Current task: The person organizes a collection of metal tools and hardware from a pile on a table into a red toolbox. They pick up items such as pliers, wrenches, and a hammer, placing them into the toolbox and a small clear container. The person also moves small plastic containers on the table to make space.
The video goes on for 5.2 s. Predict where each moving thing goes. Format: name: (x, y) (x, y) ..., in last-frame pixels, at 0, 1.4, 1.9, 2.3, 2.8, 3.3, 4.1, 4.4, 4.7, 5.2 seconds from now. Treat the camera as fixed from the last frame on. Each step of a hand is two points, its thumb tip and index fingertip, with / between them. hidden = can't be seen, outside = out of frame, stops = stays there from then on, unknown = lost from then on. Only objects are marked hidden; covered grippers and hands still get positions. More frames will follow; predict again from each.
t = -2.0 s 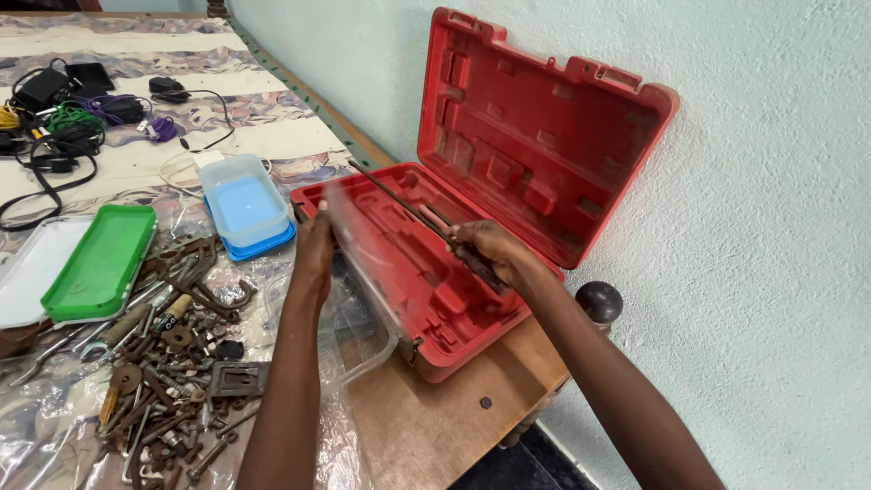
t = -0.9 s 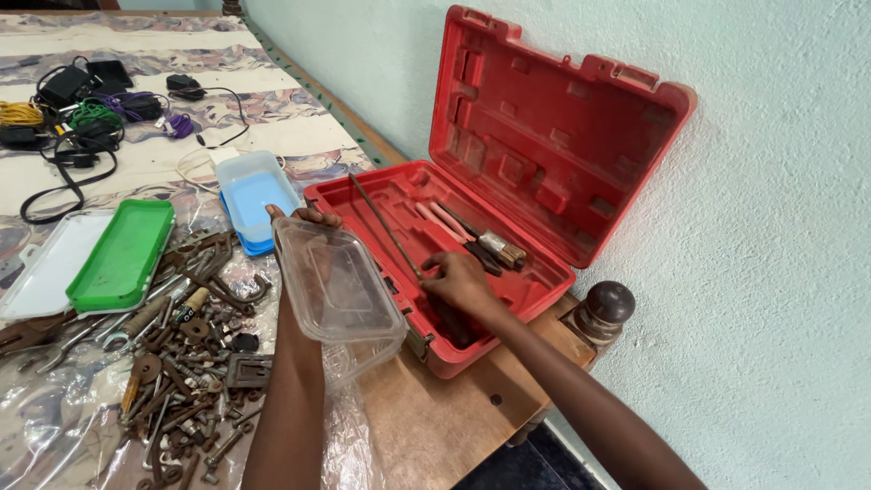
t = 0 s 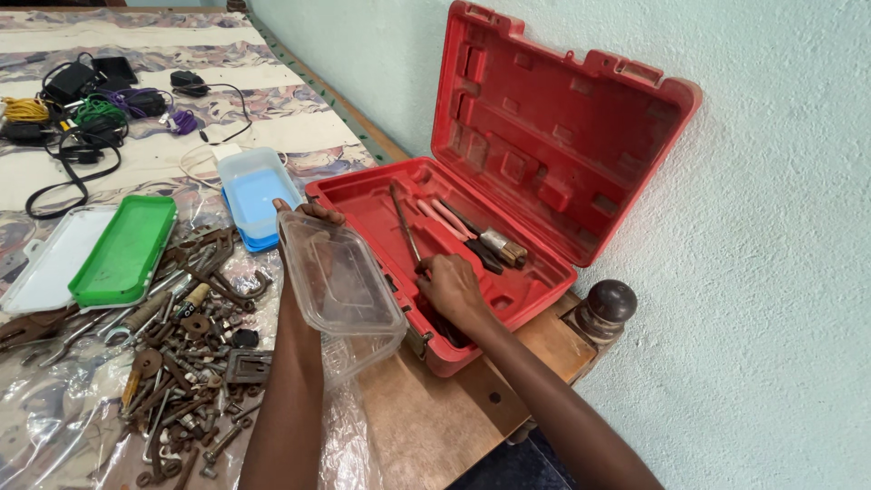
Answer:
clear plastic container lid: (342, 275) (327, 312) stops
long silver slip-joint pliers: (184, 269) (184, 269) (184, 269) (184, 269) (184, 269) (182, 270) (212, 234) (176, 189) (193, 146) (360, 131)
blue plastic lid: (259, 233) (259, 233) (259, 233) (259, 233) (259, 233) (259, 233) (269, 185) (249, 183) (275, 241) (275, 241)
left hand: (274, 201)/(319, 216) (250, 156)/(247, 155) (204, 161)/(198, 165) (177, 281)/(169, 275) (184, 293)/(179, 295) (196, 295)/(176, 306) (189, 275)/(189, 284) (152, 252)/(150, 267) (129, 226)/(146, 230) (365, 203)/(382, 203)
right hand: (418, 276)/(419, 265) (443, 261)/(448, 259) (437, 265)/(444, 260) (431, 260)/(438, 256) (296, 231)/(298, 230) (209, 273)/(222, 260) (259, 220)/(240, 249) (225, 162)/(201, 173) (214, 123)/(206, 106) (359, 88)/(347, 85)

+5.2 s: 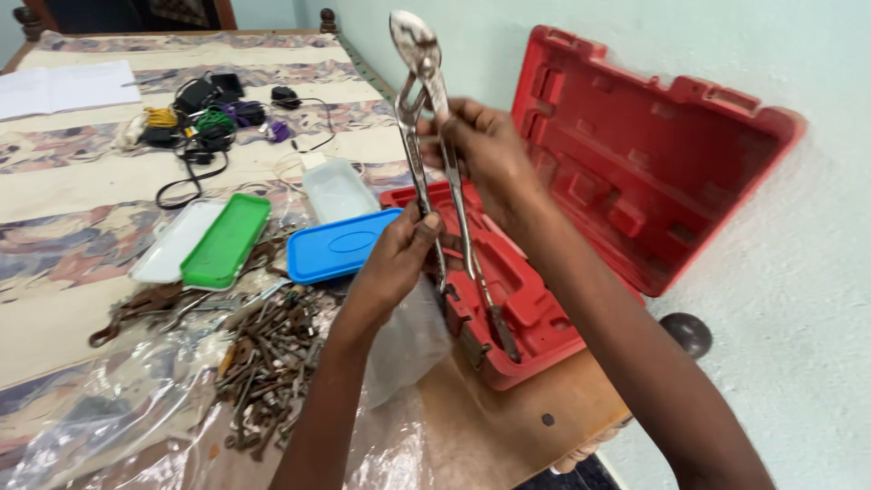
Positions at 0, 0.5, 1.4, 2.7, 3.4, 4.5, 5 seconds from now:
long silver slip-joint pliers: (435, 150) (478, 227) (463, 253) (451, 251) stops
left hand: (435, 216)/(449, 218) (493, 275)/(479, 278) (459, 309)/(459, 313) (454, 314)/(455, 316) (455, 314)/(456, 316) (344, 201)/(356, 195) (216, 233)/(221, 227)
right hand: (439, 111)/(428, 107) (466, 243)/(478, 208) (452, 260)/(459, 221) (481, 215)/(481, 204) (480, 220)/(478, 212) (480, 215)/(479, 211) (435, 211)/(428, 201)

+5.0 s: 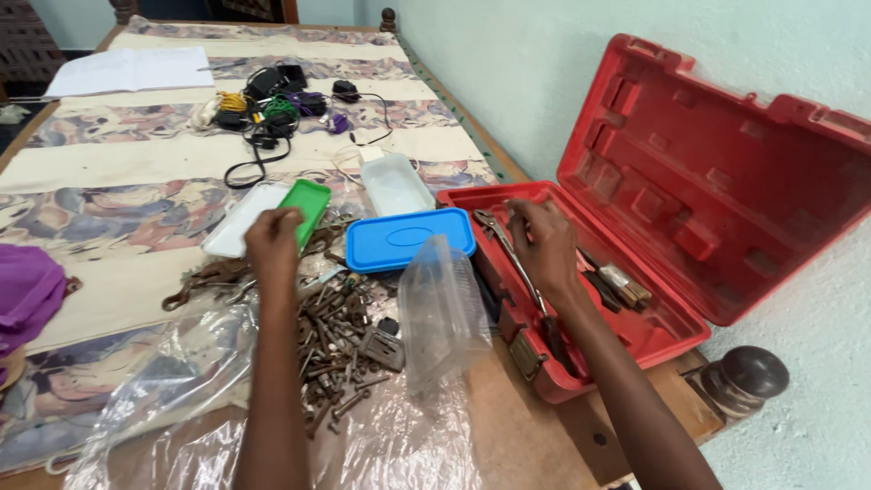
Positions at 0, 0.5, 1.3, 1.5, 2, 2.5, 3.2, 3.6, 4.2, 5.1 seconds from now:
small silver open-end wrench: (252, 284) (252, 284) hidden hidden hidden (242, 276) (297, 237) (314, 232) (350, 223) (532, 225)
left hand: (292, 215)/(296, 209) (208, 296)/(191, 278) (191, 294)/(195, 281) (193, 291)/(196, 283) (195, 293)/(198, 283) (178, 296)/(182, 286) (280, 258)/(292, 269) (283, 241)/(289, 242) (335, 247)/(329, 224) (548, 258)/(544, 235)
right hand: (515, 213)/(508, 201) (259, 287)/(250, 280) (240, 302)/(235, 292) (241, 302)/(236, 296) (264, 302)/(242, 282) (248, 281)/(240, 261) (301, 212)/(303, 207) (305, 227)/(309, 219) (328, 232)/(321, 221) (532, 250)/(530, 231)

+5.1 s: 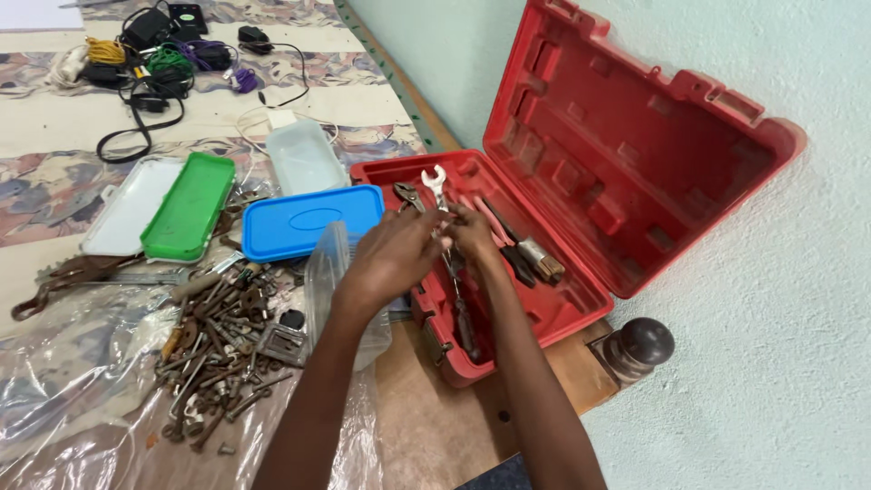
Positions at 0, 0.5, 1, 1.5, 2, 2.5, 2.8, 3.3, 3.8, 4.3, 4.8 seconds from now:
small silver open-end wrench: (441, 201) (427, 230) (424, 233) (422, 228) (413, 233) (413, 233) hidden hidden hidden hidden hidden
large flat rusty wrench: (88, 268) (88, 268) (88, 268) (88, 268) (88, 268) (88, 268) (88, 268) (88, 268) (111, 263) (111, 255) (98, 201)
green and white hinged plastic case: (165, 206) (165, 206) (165, 206) (165, 206) (165, 206) (165, 206) (165, 206) (159, 209) (109, 194) stops
left hand: (441, 243)/(439, 219) (412, 236)/(408, 219) (413, 242)/(418, 225) (407, 239)/(405, 221) (381, 229)/(375, 207) (332, 222)/(323, 200) (147, 256)/(154, 242) (65, 298)/(20, 274) (58, 293)/(32, 285) outside/(10, 274) (98, 267)/(45, 241)
right hand: (445, 226)/(444, 206) (426, 240)/(427, 224) (420, 241)/(420, 227) (427, 240)/(429, 225) (439, 215)/(440, 210) (434, 216)/(437, 209) (375, 188)/(382, 183) (119, 267)/(162, 220) (124, 267)/(100, 250) (94, 272)/(68, 250) (42, 170)/(55, 154)

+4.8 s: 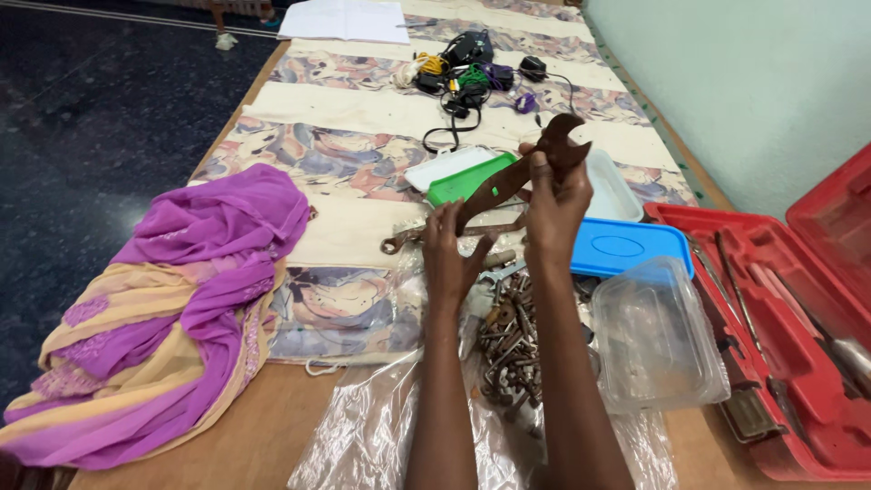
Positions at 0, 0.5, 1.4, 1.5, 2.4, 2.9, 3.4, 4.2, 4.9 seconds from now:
large flat rusty wrench: (506, 182) (498, 192) (487, 210) (488, 210) (484, 194) (518, 185) (558, 191) (625, 195) (804, 263)
left hand: (496, 234)/(460, 203) (400, 219)/(400, 206) (371, 230)/(396, 207) (379, 228)/(396, 206) (381, 229)/(390, 211) (438, 218)/(455, 214) (508, 255)/(491, 241) (652, 264)/(619, 272) (868, 397)/(859, 351)
right hand: (536, 155)/(540, 144) (558, 158)/(562, 153) (561, 175)/(550, 178) (560, 175)/(549, 179) (435, 213)/(438, 195) (470, 200)/(477, 183) (506, 200)/(511, 197) (606, 218)/(604, 223) (792, 287)/(806, 273)

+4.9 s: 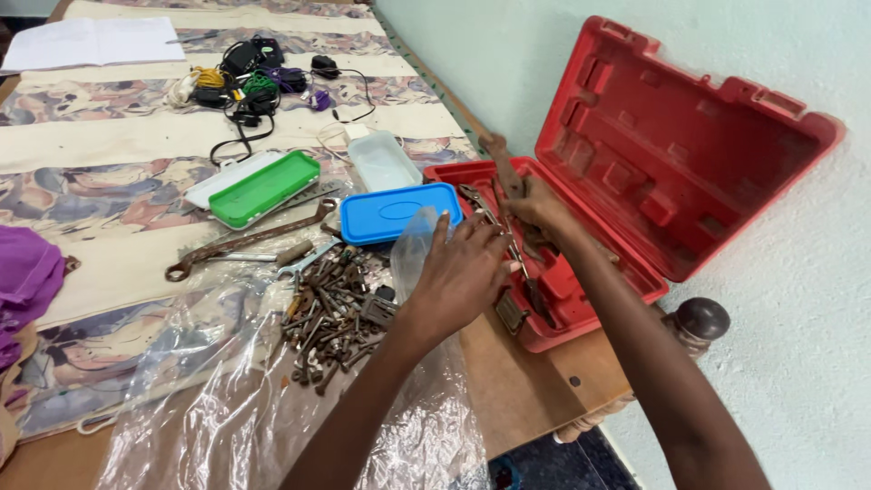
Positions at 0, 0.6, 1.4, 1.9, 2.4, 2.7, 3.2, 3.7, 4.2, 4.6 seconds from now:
large flat rusty wrench: (512, 188) (507, 226) (496, 227) (502, 226) (502, 227) (503, 226) (504, 226) (506, 223) stops
left hand: (510, 267)/(505, 237) (499, 263)/(495, 245) (544, 268)/(543, 238) (542, 295)/(523, 235) (535, 284)/(524, 235) (533, 284)/(523, 236) (526, 281)/(529, 265) (532, 275)/(521, 252) (530, 272)/(520, 246) (520, 262)/(506, 230)
right hand: (503, 208)/(513, 195) (501, 243)/(506, 232) (524, 227)/(523, 218) (527, 235)/(527, 225) (524, 237)/(526, 225) (526, 237)/(528, 224) (526, 238)/(529, 224) (527, 232)/(531, 222) (537, 225)/(535, 216) (543, 216)/(541, 209)

